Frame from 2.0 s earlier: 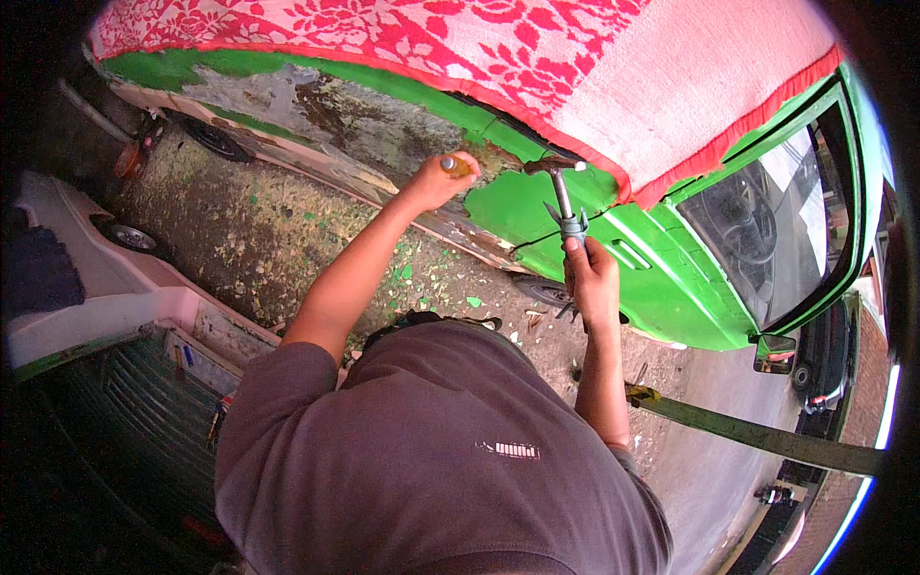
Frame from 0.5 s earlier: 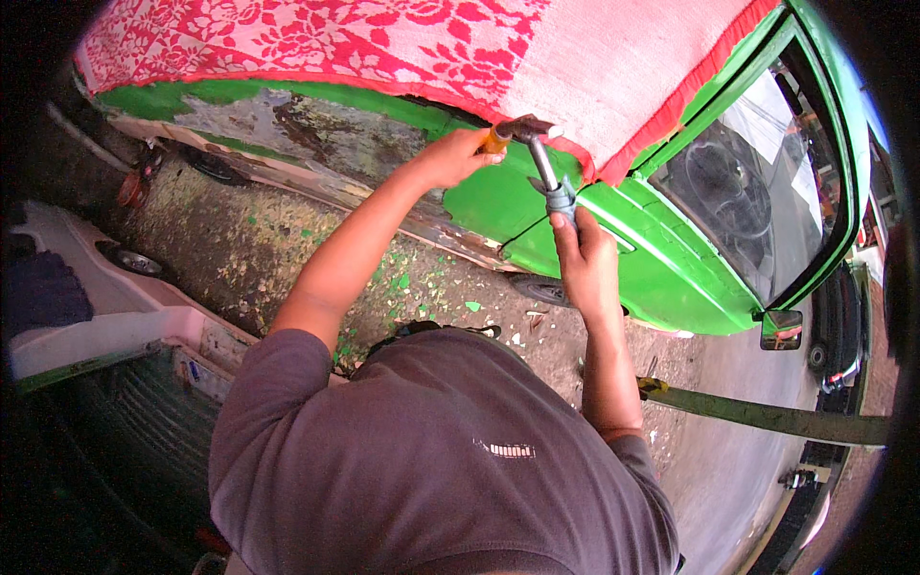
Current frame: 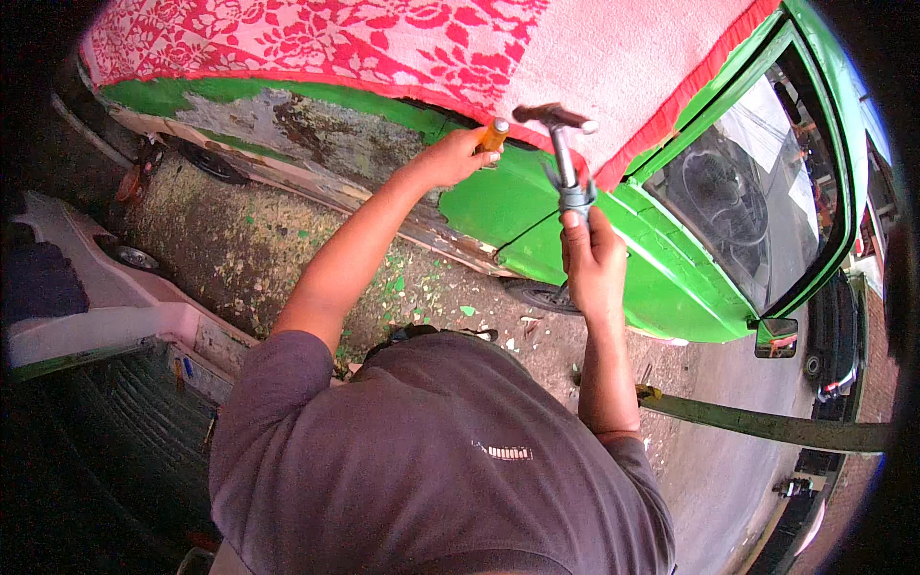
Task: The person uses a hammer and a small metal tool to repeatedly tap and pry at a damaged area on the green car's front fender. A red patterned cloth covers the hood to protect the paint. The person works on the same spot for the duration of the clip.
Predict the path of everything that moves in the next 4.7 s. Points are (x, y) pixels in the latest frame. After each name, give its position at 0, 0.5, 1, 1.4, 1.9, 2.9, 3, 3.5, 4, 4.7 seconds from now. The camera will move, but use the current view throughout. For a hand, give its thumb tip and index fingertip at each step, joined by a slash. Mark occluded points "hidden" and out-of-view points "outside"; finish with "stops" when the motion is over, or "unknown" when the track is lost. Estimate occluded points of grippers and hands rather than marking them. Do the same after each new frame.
hammer with gray wrapped handle: (572, 196) (551, 194) (557, 201) (561, 197) (562, 197) (567, 222) (567, 220) (568, 215) (561, 215) (575, 215)
chisel with amber handle: (484, 145) (484, 151) (482, 147) (476, 152) (452, 173) (458, 169) (461, 171) (454, 164) (462, 163) (479, 153)
left hand: (498, 159)/(495, 151) (495, 161)/(493, 152) (493, 160)/(490, 149) (486, 164)/(485, 154) (470, 180)/(470, 176) (476, 178)/(474, 176) (475, 180)/(475, 176) (471, 173)/(471, 167) (478, 174)/(478, 167) (489, 167)/(486, 156)
right hand: (565, 214)/(572, 237) (548, 210)/(561, 229) (550, 217)/(562, 236) (553, 214)/(560, 233) (556, 216)/(560, 240) (564, 236)/(561, 258) (563, 236)/(561, 257) (564, 232)/(565, 255) (556, 231)/(560, 256) (557, 229)/(562, 240)

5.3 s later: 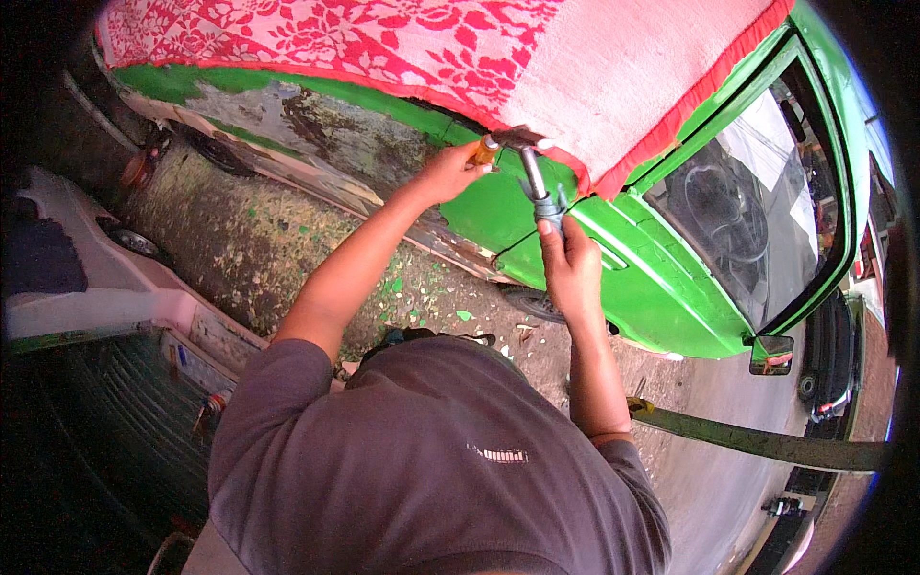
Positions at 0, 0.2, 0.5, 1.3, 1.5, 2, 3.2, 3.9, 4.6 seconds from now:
hammer with gray wrapped handle: (546, 210) (543, 205) (553, 209) (566, 210) (567, 210) (554, 205) (532, 187) (546, 202) (548, 207)
chisel with amber handle: (480, 157) (474, 162) (469, 180) (459, 168) (457, 167) (461, 161) (472, 158) (448, 161) (447, 160)
left hand: (486, 166)/(488, 150) (484, 173)/(485, 158) (483, 184)/(482, 171) (472, 179)/(474, 174) (471, 177)/(473, 174) (475, 171)/(476, 168) (480, 169)/(480, 162) (464, 173)/(467, 169) (462, 171)/(463, 167)
right hand: (541, 223)/(554, 241) (536, 219)/(550, 240) (543, 224)/(550, 242) (561, 225)/(560, 249) (562, 225)/(561, 248) (549, 220)/(552, 242) (527, 201)/(541, 220) (542, 215)/(545, 235) (543, 222)/(546, 242)

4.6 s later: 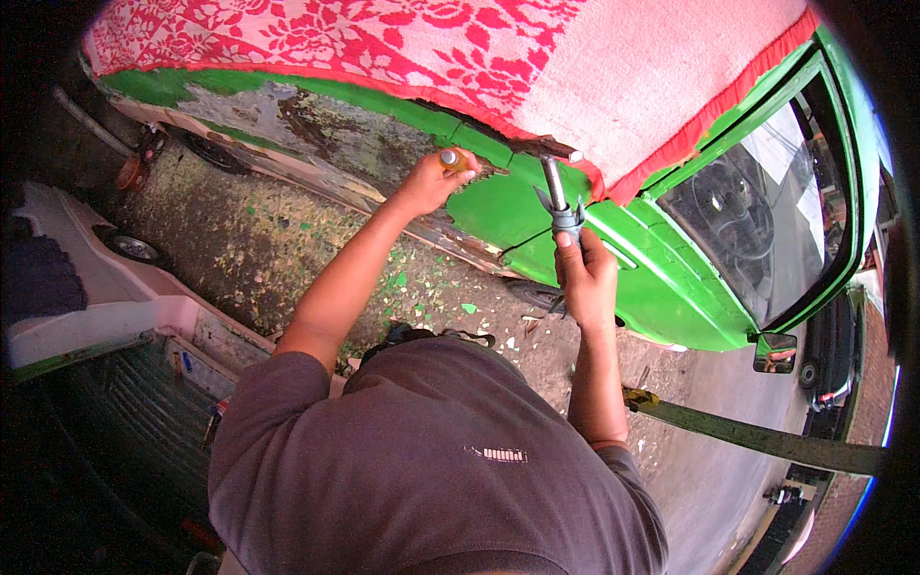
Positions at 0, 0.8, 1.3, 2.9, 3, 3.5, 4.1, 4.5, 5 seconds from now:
hammer with gray wrapped handle: (563, 218) (547, 221) (562, 229) (518, 213) (525, 211) (512, 209) (545, 211) (527, 209) (545, 203)
chisel with amber handle: (456, 164) (477, 176) (459, 164) (474, 172) (473, 167) (477, 169) (458, 166) (466, 171) (463, 162)
right hand: (558, 235)/(561, 253) (536, 255)/(553, 235) (541, 262)/(552, 251) (508, 251)/(532, 224) (509, 245)/(535, 216) (509, 246)/(532, 221) (526, 245)/(549, 227) (527, 243)/(546, 217) (541, 237)/(556, 215)

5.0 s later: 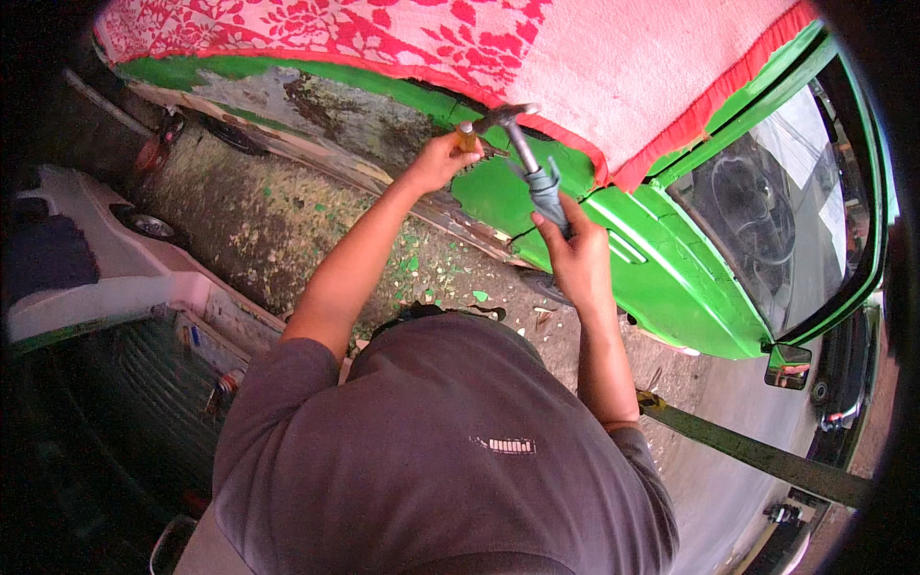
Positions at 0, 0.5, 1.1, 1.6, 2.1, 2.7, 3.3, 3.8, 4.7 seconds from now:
hammer with gray wrapped handle: (540, 184) (529, 181) (538, 179) (562, 206) (572, 211) (527, 195) (550, 206) (568, 201) (566, 174)
chisel with amber handle: (466, 142) (471, 146) (475, 145) (460, 147) (465, 149) (474, 159) (457, 161) (467, 130) (490, 131)
left hand: (477, 156)/(478, 151) (481, 159)/(484, 151) (482, 160)/(485, 155) (474, 162)/(474, 156) (478, 163)/(479, 157) (485, 168)/(491, 160) (469, 172)/(470, 167) (484, 143)/(484, 138) (505, 149)/(509, 141)
right hand: (535, 219)/(553, 197) (532, 221)/(547, 197) (529, 214)/(552, 194) (541, 235)/(560, 224) (551, 238)/(564, 228) (515, 224)/(540, 204) (529, 238)/(556, 221) (546, 230)/(571, 217) (551, 213)/(577, 186)

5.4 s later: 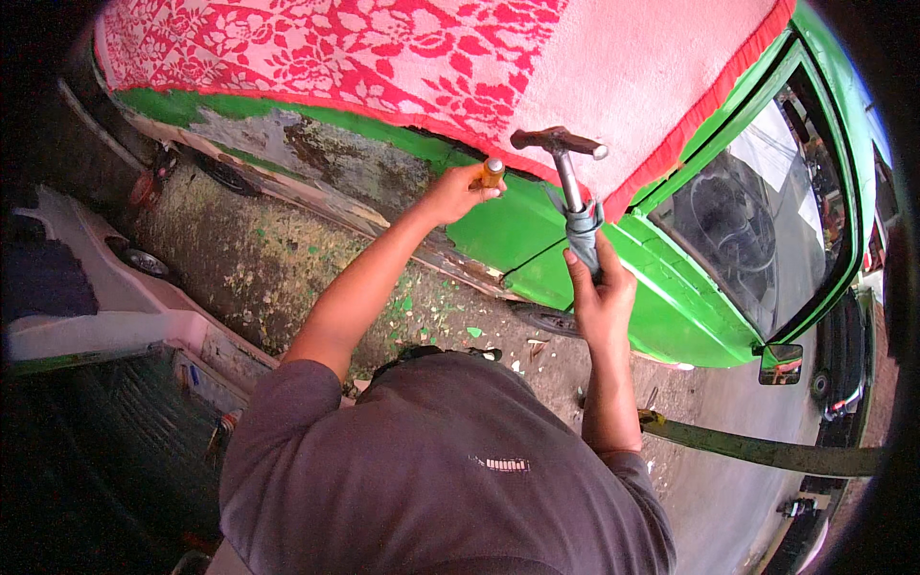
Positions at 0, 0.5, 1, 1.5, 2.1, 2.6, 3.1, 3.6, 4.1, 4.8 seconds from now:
hammer with gray wrapped handle: (579, 223) (570, 220) (565, 212) (556, 214) (555, 220) (544, 232) (571, 224) stops
chisel with amber handle: (487, 178) (483, 174) (488, 170) (488, 173) (479, 181) (478, 222) (470, 177) (464, 170) (464, 185) (485, 184)
left hand: (497, 193)/(500, 185) (494, 191)/(497, 184) (496, 188)/(499, 181) (496, 188)/(499, 182) (491, 194)/(494, 186) (488, 217)/(491, 212) (485, 192)/(486, 184) (481, 184)/(482, 176) (480, 194)/(481, 188) (496, 198)/(496, 193)
right hand: (565, 256)/(586, 231) (562, 254)/(582, 230) (555, 249)/(576, 224) (551, 247)/(571, 225) (542, 253)/(560, 225) (539, 261)/(555, 236) (559, 257)/(575, 237) stops

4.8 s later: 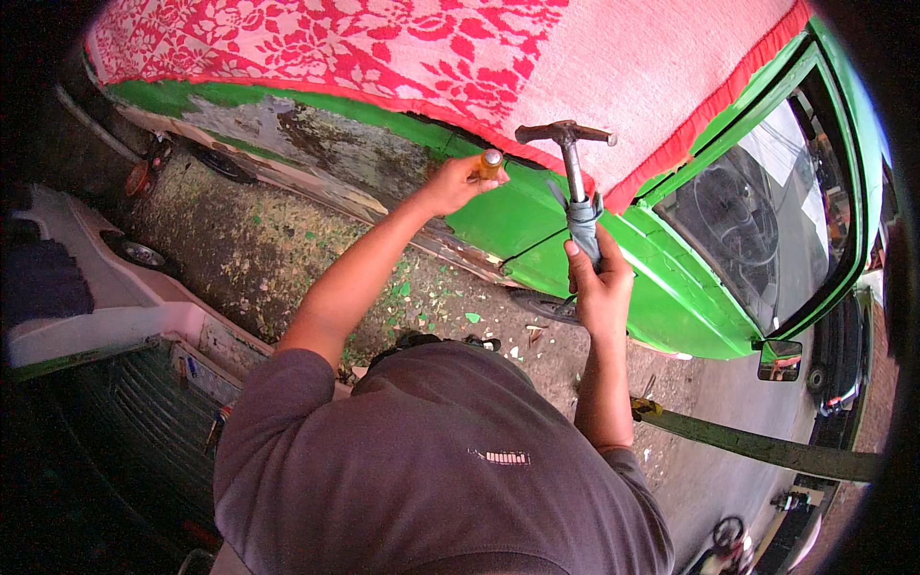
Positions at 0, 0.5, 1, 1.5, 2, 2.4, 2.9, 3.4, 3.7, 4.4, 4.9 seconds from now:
hammer with gray wrapped handle: (581, 213) (590, 215) (593, 213) (600, 214) (566, 204) (580, 221) (573, 211) (606, 215) (603, 207) (596, 216) (591, 221)
chisel with amber handle: (486, 170) (499, 167) (493, 165) (493, 169) (497, 164) (496, 169) (498, 166) (463, 177) (473, 169) (496, 172) (516, 170)
left hand: (497, 184)/(497, 179) (503, 184)/(504, 182) (495, 186)/(495, 180) (500, 187)/(494, 183) (504, 182)/(500, 180) (500, 187)/(496, 184) (503, 190)/(500, 186) (476, 192)/(469, 191) (481, 186)/(476, 182) (501, 190)/(495, 188) (514, 188)/(509, 188)
right hand: (564, 247)/(581, 229) (575, 247)/(590, 232) (579, 245)/(592, 230) (576, 245)/(593, 221) (565, 243)/(584, 215) (566, 256)/(586, 223) (577, 251)/(594, 222) (592, 248)/(608, 223) (593, 242)/(606, 217) (588, 252)/(601, 227) (588, 259)/(602, 236)

